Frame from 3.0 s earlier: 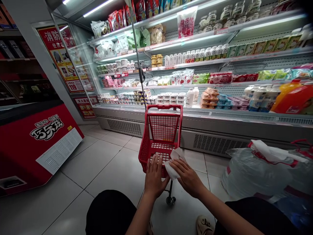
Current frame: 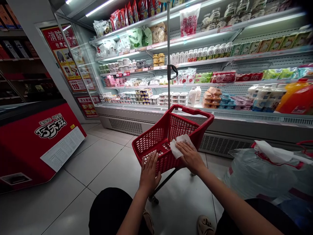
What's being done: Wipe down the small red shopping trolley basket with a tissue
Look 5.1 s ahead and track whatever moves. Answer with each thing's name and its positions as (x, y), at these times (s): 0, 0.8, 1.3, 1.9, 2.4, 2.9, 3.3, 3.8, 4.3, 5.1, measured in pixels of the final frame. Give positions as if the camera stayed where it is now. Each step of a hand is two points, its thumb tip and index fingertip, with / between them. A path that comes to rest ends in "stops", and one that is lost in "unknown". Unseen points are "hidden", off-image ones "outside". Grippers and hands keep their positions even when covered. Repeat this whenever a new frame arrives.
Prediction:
white tissue: (180, 146) (177, 148) (189, 143) (195, 139) (191, 142) (192, 142) (196, 136) (190, 139) (180, 148) (189, 142)
left hand: (157, 170)/(159, 154) (159, 166)/(160, 151) (162, 163)/(165, 149) (170, 159)/(173, 145) (172, 162)/(178, 148) (177, 161)/(179, 145) (178, 164)/(179, 147) (169, 164)/(170, 149) (169, 167)/(171, 149) (165, 167)/(166, 151)
right hand: (182, 155)/(174, 145) (180, 157)/(173, 146) (191, 151)/(184, 139) (198, 147)/(191, 137) (196, 149)/(189, 139) (193, 150)/(187, 140) (197, 145)/(191, 136) (194, 147)/(187, 137) (188, 153)/(179, 144) (194, 143)/(186, 135)

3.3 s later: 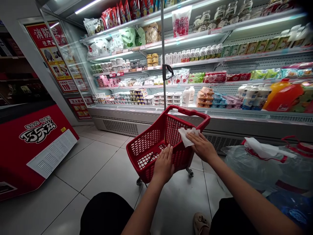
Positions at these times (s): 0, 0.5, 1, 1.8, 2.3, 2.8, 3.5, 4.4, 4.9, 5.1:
small red shopping trolley: (166, 145) (167, 143) (168, 140) (168, 140) (171, 141) (172, 141) (170, 140) (174, 139) (173, 137) (171, 138)
white tissue: (188, 136) (183, 140) (174, 149) (182, 142) (177, 149) (181, 145) (181, 141) (183, 149) (188, 142) (184, 150)
left hand: (171, 165)/(173, 148) (163, 165)/(164, 150) (163, 168)/(165, 151) (158, 169)/(159, 153) (164, 175)/(164, 155) (163, 174)/(163, 154) (154, 164)/(158, 153) (166, 165)/(166, 152) (170, 163)/(170, 150) (169, 165)/(167, 150)
right hand: (190, 145)/(184, 136) (187, 147)/(180, 137) (181, 154)/(172, 145) (187, 143)/(180, 135) (174, 156)/(167, 144) (183, 154)/(175, 143) (183, 148)/(176, 138) (186, 155)/(178, 146) (188, 149)/(182, 139) (187, 160)/(181, 149)

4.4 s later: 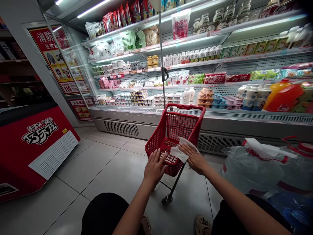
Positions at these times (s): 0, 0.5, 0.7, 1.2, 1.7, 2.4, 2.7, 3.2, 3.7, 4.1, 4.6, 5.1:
small red shopping trolley: (174, 140) (174, 138) (171, 139) (171, 139) (168, 140) (165, 140) (165, 139) (163, 139) (161, 138) (160, 138) (157, 138) (154, 140)
white tissue: (183, 149) (189, 143) (184, 150) (185, 155) (193, 156) (191, 157) (186, 160) (191, 155) (182, 162) (191, 151) (182, 156) (186, 153)
left hand: (166, 165)/(166, 153) (171, 163)/(170, 150) (169, 165)/(168, 151) (171, 172)/(173, 155) (170, 170)/(174, 156) (170, 176)/(175, 160) (175, 178)/(177, 158) (171, 179)/(177, 160) (170, 175)/(175, 157) (170, 166)/(173, 150) (166, 170)/(170, 154) (171, 172)/(176, 154)
right hand: (186, 156)/(178, 146) (188, 149)/(182, 140) (188, 160)/(182, 149) (189, 165)/(183, 154) (193, 167)/(192, 154) (197, 165)/(191, 153) (183, 170)/(179, 156) (194, 161)/(188, 150) (186, 174)/(180, 162) (190, 161)/(189, 148) (190, 167)/(181, 155) (188, 163)/(184, 150)

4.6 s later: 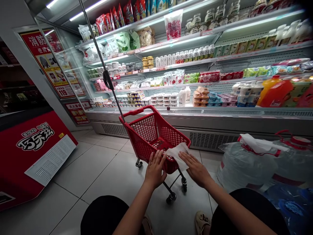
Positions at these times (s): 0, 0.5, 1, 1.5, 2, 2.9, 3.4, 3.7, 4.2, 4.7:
small red shopping trolley: (154, 139) (151, 141) (152, 140) (154, 139) (155, 141) (157, 144) stops
white tissue: (179, 155) (183, 152) (185, 154) (178, 151) (191, 156) (189, 148) (188, 147) (180, 146) (175, 147) (157, 147)
left hand: (164, 170)/(167, 153) (169, 172)/(173, 153) (161, 162)/(165, 145) (168, 163)/(167, 145) (164, 161)/(171, 145) (171, 164)/(174, 147) (155, 159)/(159, 144) (155, 158)/(157, 144) (148, 158)/(152, 142) (146, 155)/(147, 139)
right hand: (187, 166)/(178, 154) (185, 162)/(181, 149) (191, 165)/(187, 153) (172, 161)/(171, 148) (190, 165)/(189, 152) (185, 155)/(183, 143) (190, 155)/(186, 144) (177, 155)/(174, 144) (178, 155)/(173, 144) (155, 154)/(150, 143)

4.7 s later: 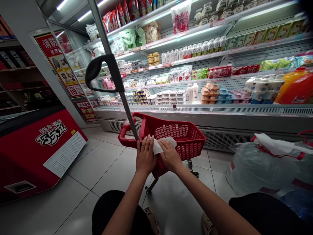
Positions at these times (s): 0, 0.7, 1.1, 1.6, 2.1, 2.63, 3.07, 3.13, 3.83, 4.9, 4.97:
small red shopping trolley: (163, 143) (162, 142) (162, 142) (163, 142) (165, 142) (166, 141) (167, 139) (167, 138) (169, 130) (168, 137) (168, 136)
white tissue: (163, 145) (155, 142) (164, 144) (154, 146) (166, 146) (172, 142) (158, 132) (155, 131) (161, 128) (190, 131) (188, 130)
left hand: (153, 153)/(154, 137) (154, 153)/(151, 138) (148, 153)/(148, 136) (151, 153)/(150, 136) (156, 157)/(158, 140) (142, 140)/(140, 132) (146, 140)/(145, 128) (148, 140)/(147, 128) (153, 141)/(152, 127) (161, 136)/(159, 126) (162, 136)/(160, 127)
right hand: (162, 152)/(157, 141) (153, 148)/(148, 139) (163, 151)/(159, 140) (157, 154)/(151, 143) (167, 153)/(163, 141) (171, 148)/(167, 138) unknown

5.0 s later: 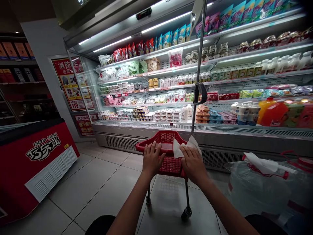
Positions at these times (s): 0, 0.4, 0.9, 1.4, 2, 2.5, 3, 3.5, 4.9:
white tissue: (185, 148) (174, 146) (181, 144) (188, 142) (191, 144) (184, 143) (169, 147) (179, 145) (179, 144)
left hand: (163, 153)/(160, 143) (165, 160)/(164, 145) (171, 159)/(168, 145) (172, 162)/(170, 146) (166, 164)/(168, 147) (162, 158)/(163, 149) (161, 156)/(160, 144) (168, 161)/(166, 144) (170, 162)/(170, 153)
right hand: (182, 157)/(178, 146) (167, 154)/(163, 144) unknown

